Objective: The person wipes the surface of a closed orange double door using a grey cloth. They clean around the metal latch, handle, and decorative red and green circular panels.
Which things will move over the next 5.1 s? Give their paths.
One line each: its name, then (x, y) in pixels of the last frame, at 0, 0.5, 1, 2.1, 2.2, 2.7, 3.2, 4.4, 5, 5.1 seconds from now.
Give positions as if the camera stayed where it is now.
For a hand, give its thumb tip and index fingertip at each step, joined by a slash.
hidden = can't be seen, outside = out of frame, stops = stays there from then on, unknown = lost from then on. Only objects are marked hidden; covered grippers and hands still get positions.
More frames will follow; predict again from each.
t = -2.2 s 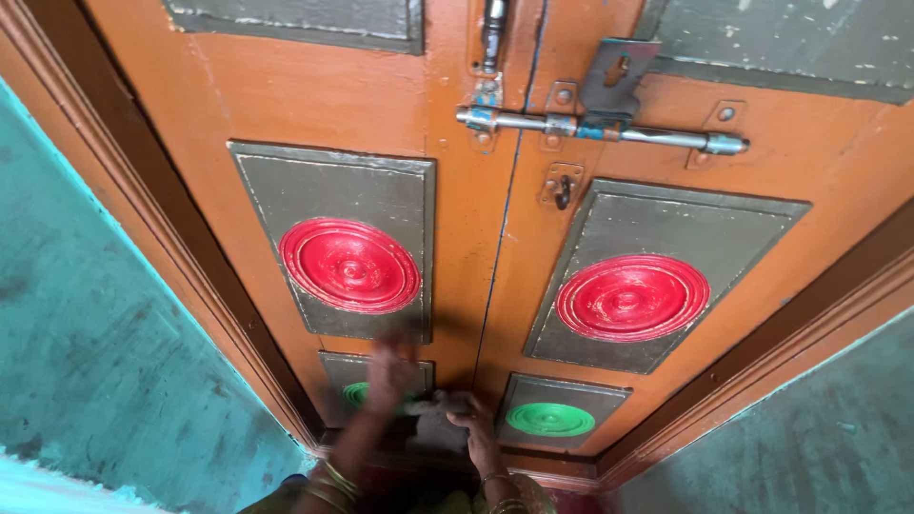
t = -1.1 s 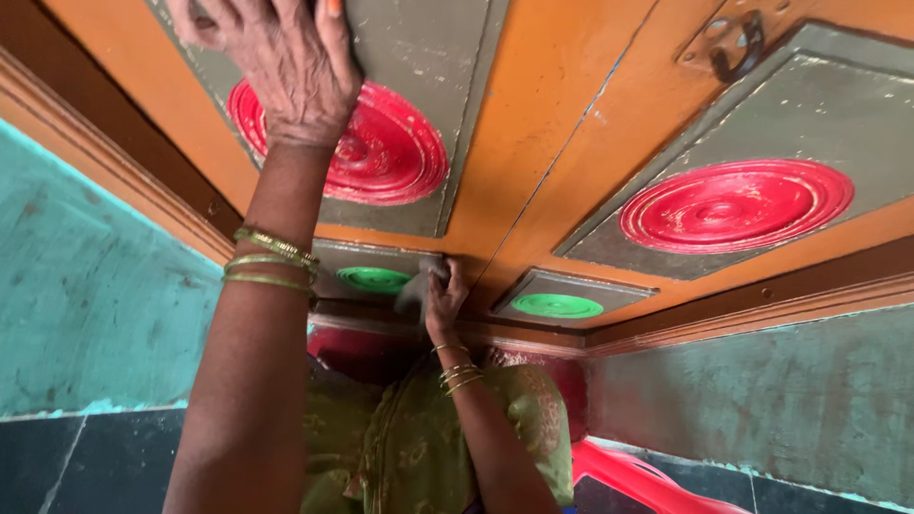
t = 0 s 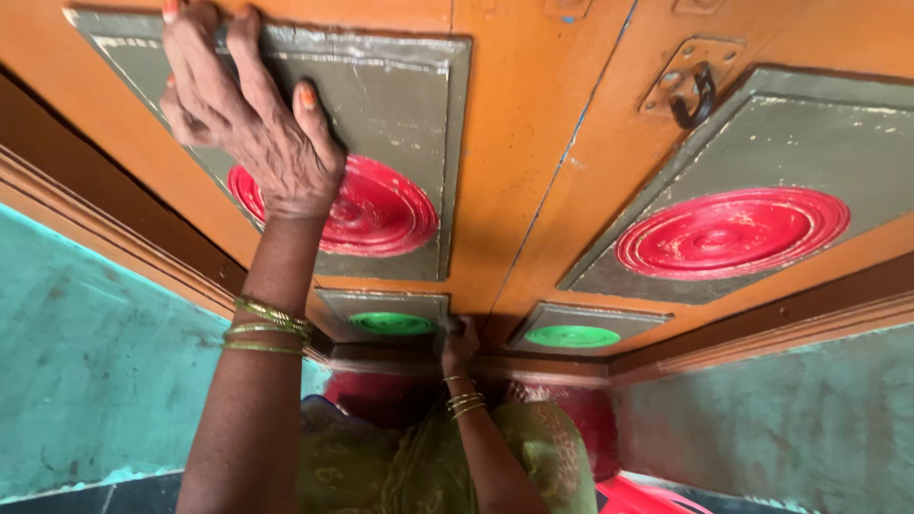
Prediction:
grey cloth: (448, 334) (436, 340) (423, 324) (336, 341) (320, 317) (406, 313) (308, 317) (347, 324) (413, 330) (415, 329)
left hand: (297, 91)/(229, 24) (294, 82)/(233, 9) (316, 67)/(261, 9) (296, 331)/(303, 316) (283, 306)/(289, 294) (376, 312)/(390, 296) (299, 318)/(278, 306) (337, 319)/(337, 304) (436, 327)/(434, 309) (439, 335)/(438, 315)
right hand: (455, 316)/(460, 303) (443, 313)/(445, 304) (436, 307)/(445, 290) (457, 348)/(454, 334) (457, 345)/(455, 335) (453, 345)/(440, 317) (454, 351)/(432, 320) (463, 355)/(441, 330) (460, 354)/(446, 342) (457, 353)/(445, 341)

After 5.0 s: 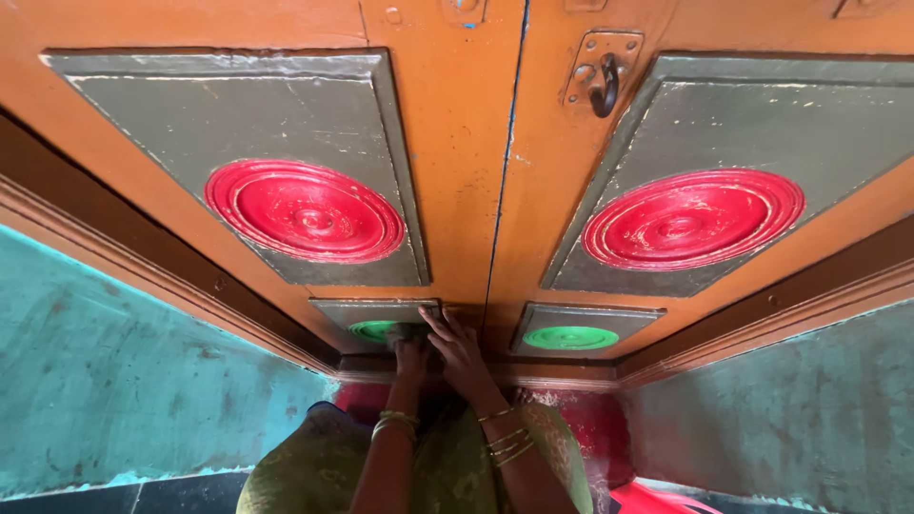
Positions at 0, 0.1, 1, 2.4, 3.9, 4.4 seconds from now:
grey cloth: (406, 336) (406, 334) (405, 422) (714, 189) (486, 190) (492, 281)
left hand: (428, 331)/(426, 314) (431, 339)/(429, 319) (377, 383)/(386, 357) (379, 399)/(399, 382) (369, 391)/(385, 383) (370, 389)/(386, 383)
right hand: (448, 355)/(433, 344) (445, 355)/(432, 343) (414, 432)/(414, 410) (714, 163)/(784, 90) (451, 210)/(461, 176) (476, 313)/(476, 274)

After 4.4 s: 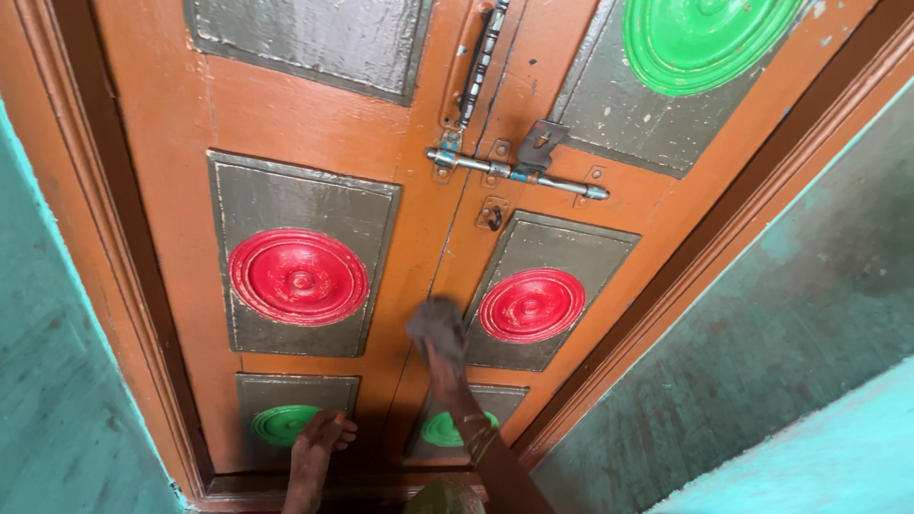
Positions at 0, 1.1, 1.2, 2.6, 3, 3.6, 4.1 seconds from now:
grey cloth: (437, 328) (457, 254) (475, 248) (530, 172) (534, 176) (567, 193) (530, 216)
left hand: (339, 414)/(347, 417) (482, 75)/(484, 61) (485, 73)/(485, 65) (481, 75)/(484, 56) stops
right hand: (424, 352)/(427, 323) (454, 282)/(464, 241) (474, 261)/(480, 234) (535, 139)/(592, 133) (524, 166)/(555, 147) (559, 184)/(587, 156) (502, 240)/(532, 195)

